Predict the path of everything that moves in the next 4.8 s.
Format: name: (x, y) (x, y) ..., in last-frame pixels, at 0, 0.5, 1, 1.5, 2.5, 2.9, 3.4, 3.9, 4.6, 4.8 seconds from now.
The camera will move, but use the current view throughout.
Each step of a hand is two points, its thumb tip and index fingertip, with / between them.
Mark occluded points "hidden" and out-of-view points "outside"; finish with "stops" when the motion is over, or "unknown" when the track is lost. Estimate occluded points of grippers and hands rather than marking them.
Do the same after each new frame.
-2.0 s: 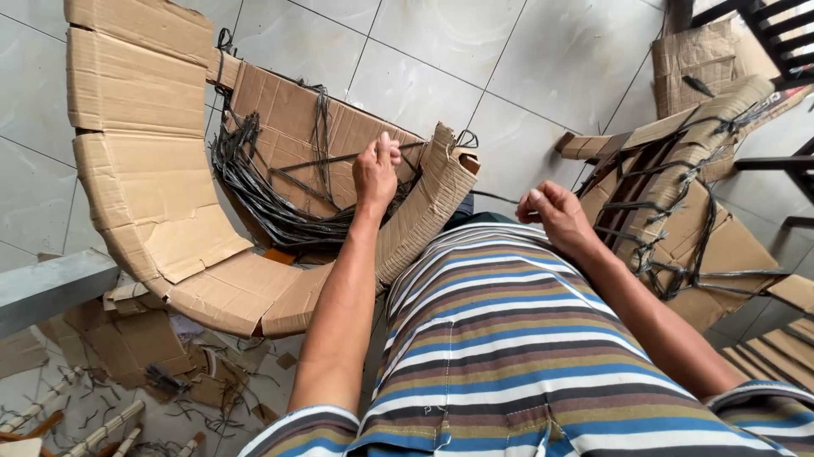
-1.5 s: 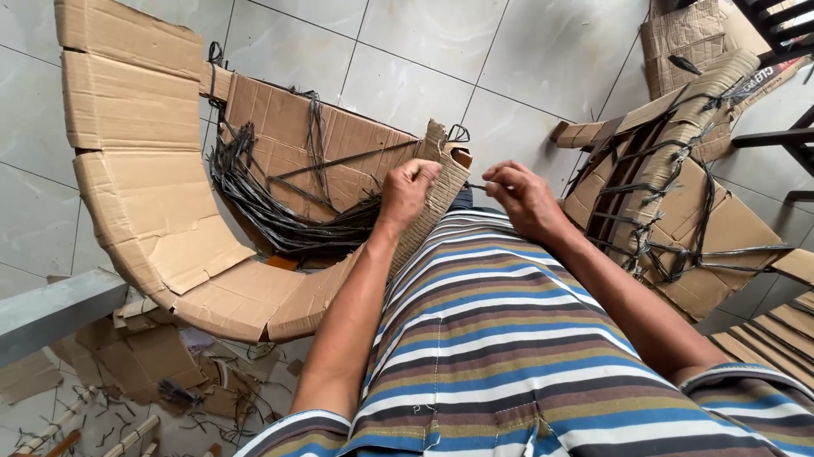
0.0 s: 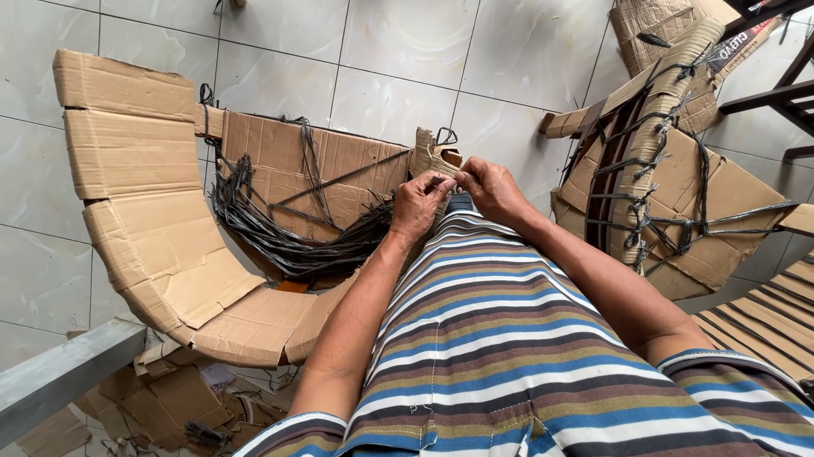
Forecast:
left hand: (455, 177)/(455, 177) (443, 178)/(441, 186) (443, 174)/(442, 188) (438, 162)/(436, 183) (441, 192)/(438, 195) (421, 191)/(417, 200) (439, 169)/(439, 182) (431, 196)/(428, 193) (457, 185)/(457, 177) (457, 184)/(459, 181)
right hand: (456, 175)/(460, 181) (469, 177)/(469, 182) (447, 195)/(442, 167) (443, 188)/(445, 171) (445, 182)/(445, 186) (471, 185)/(472, 190) (477, 187)/(479, 196) (476, 183)/(478, 190) (465, 181)/(466, 186) (456, 163)/(455, 175)

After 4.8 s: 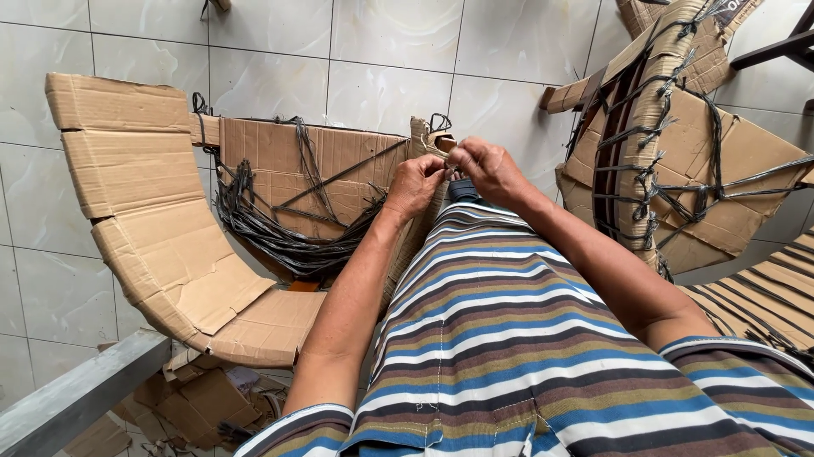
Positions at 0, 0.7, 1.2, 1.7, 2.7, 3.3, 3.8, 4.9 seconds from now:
left hand: (453, 171)/(455, 167) (442, 161)/(443, 165) (439, 159)/(441, 162) (441, 163)/(442, 167) (432, 173)/(424, 152) (430, 173)/(432, 169) (434, 177)/(435, 175) (428, 223)/(413, 209)
right hand: (449, 150)/(449, 162) (450, 165)/(441, 165) (442, 161)/(441, 167) (442, 160)/(440, 145) (440, 167)/(437, 164) (441, 169)/(442, 176) (439, 167)/(440, 170) (516, 197)/(519, 200)

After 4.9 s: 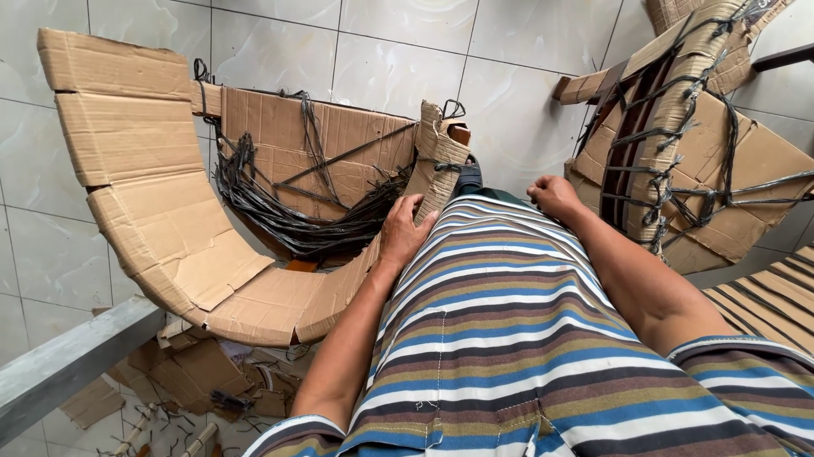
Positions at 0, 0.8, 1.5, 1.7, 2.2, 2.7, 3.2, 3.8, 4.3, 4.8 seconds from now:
black plastic tying string: hidden hidden hidden hidden hidden hidden (330, 246) (253, 255) (285, 373) (306, 355)
left hand: (436, 214)/(422, 198) (432, 233)/(409, 220) (276, 324)/(240, 341) (271, 318)/(240, 334) (269, 321)/(248, 333) (261, 322)/(243, 342) (261, 321)/(241, 342) (249, 330)/(211, 352) (238, 362)/(254, 363) (181, 408)/(201, 404)
right hand: (526, 191)/(529, 195) (511, 197)/(514, 197) (481, 248)/(486, 244) (468, 263)/(474, 257) (349, 281)/(358, 280) (342, 250)/(344, 239) (320, 243)/(324, 241) (280, 266)/(277, 271) (311, 374)/(319, 377) (393, 297)/(395, 299)

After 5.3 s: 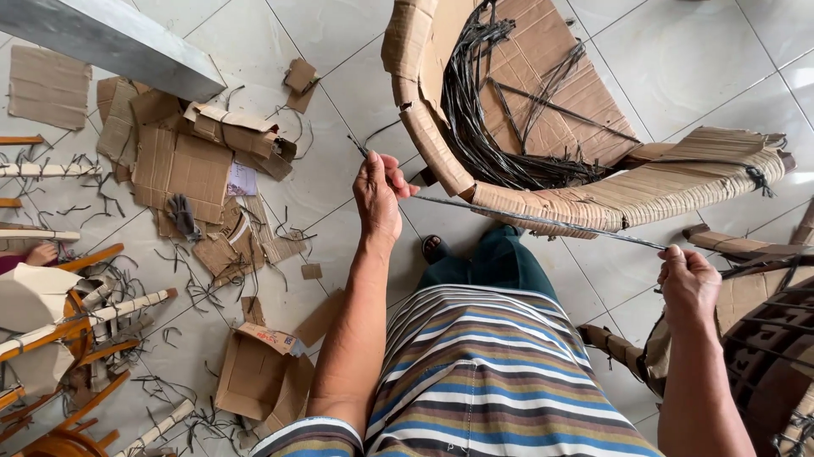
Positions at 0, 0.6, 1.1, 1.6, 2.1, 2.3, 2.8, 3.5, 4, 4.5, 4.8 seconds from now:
black plastic tying string: (528, 218) (585, 165) (616, 164) (587, 173) (473, 177) (469, 181) (460, 189) (459, 128) (455, 120) (427, 126) (425, 128)
left hand: (371, 153)/(395, 166) (437, 122)/(451, 123) (547, 210)/(549, 215) (470, 226)/(476, 221) (439, 223)/(442, 227) (456, 199)/(459, 205) (445, 180)/(452, 181) (380, 149)/(397, 157) (402, 123)/(417, 140) (435, 120)/(432, 138) (420, 127)/(423, 116)
right hand: (672, 247)/(661, 255) (720, 159)/(707, 169) (686, 78)/(674, 68) (636, 56)/(625, 49) (482, 176)/(479, 180) (475, 184)/(471, 189) (469, 172)/(477, 179) (506, 109)/(506, 124) (464, 116)/(458, 112) (431, 150)/(427, 153) (431, 143)/(427, 148)

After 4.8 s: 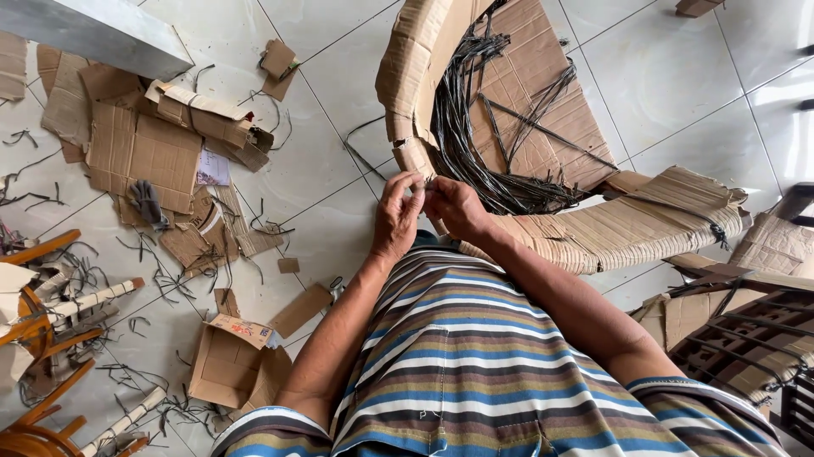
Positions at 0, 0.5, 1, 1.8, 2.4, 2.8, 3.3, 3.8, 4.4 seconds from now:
black plastic tying string: (425, 185) (432, 186) (430, 184) (435, 187) (430, 193) (430, 191) (433, 192) (431, 195) (408, 209)
left hand: (421, 189)/(423, 176) (431, 191)/(431, 196) (437, 188)/(436, 204) (429, 184)/(432, 201) (421, 185)/(423, 201) (426, 186)/(426, 204) (427, 188)/(432, 197) (424, 189)/(427, 194) (386, 199)/(389, 202)
right hand: (429, 197)/(425, 203) (448, 196)/(446, 187) (434, 183)/(429, 164) (438, 204)/(433, 178) (443, 190)/(443, 190) (434, 196)/(433, 188) (449, 182)/(443, 173) (443, 199)/(440, 195) (531, 160)/(531, 162)

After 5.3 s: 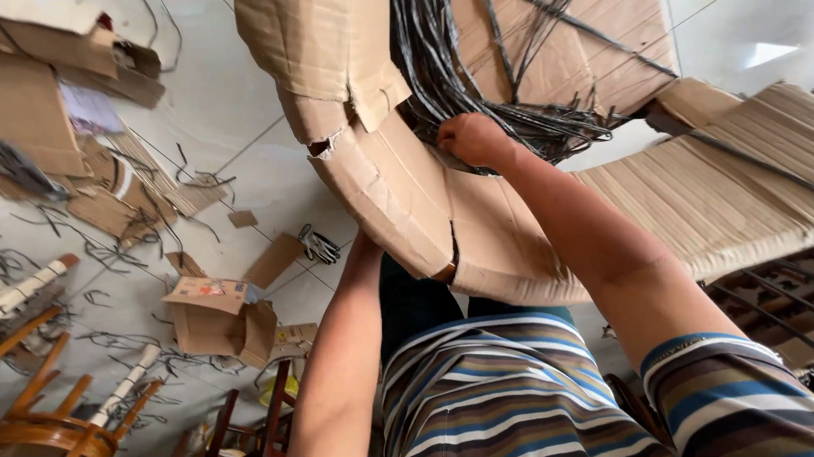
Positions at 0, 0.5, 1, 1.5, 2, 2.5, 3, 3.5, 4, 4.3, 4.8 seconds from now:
black plastic tying string: (435, 137) (432, 143) (428, 153) (386, 259) (380, 255) (390, 247) (410, 224) (395, 267) (396, 291) (417, 267) (381, 267)
left hand: (398, 204)/(392, 197) (367, 163)/(380, 169) (247, 222)/(273, 221) (399, 289)/(383, 293) (389, 275)/(369, 287) (401, 273)/(405, 268) (404, 238)/(408, 239) (415, 271)/(413, 285) (390, 282)/(403, 282) (399, 268)/(403, 262) (390, 255)/(393, 271)
right hand: (441, 142)/(438, 143) (420, 151)/(417, 153) (475, 114)/(472, 134) (436, 260)/(430, 258) (380, 260)/(386, 276) (398, 255)/(394, 247) (452, 267)/(432, 252) (404, 282)/(400, 242) (423, 298)/(435, 293) (442, 269)/(446, 282) (401, 293)/(397, 272)

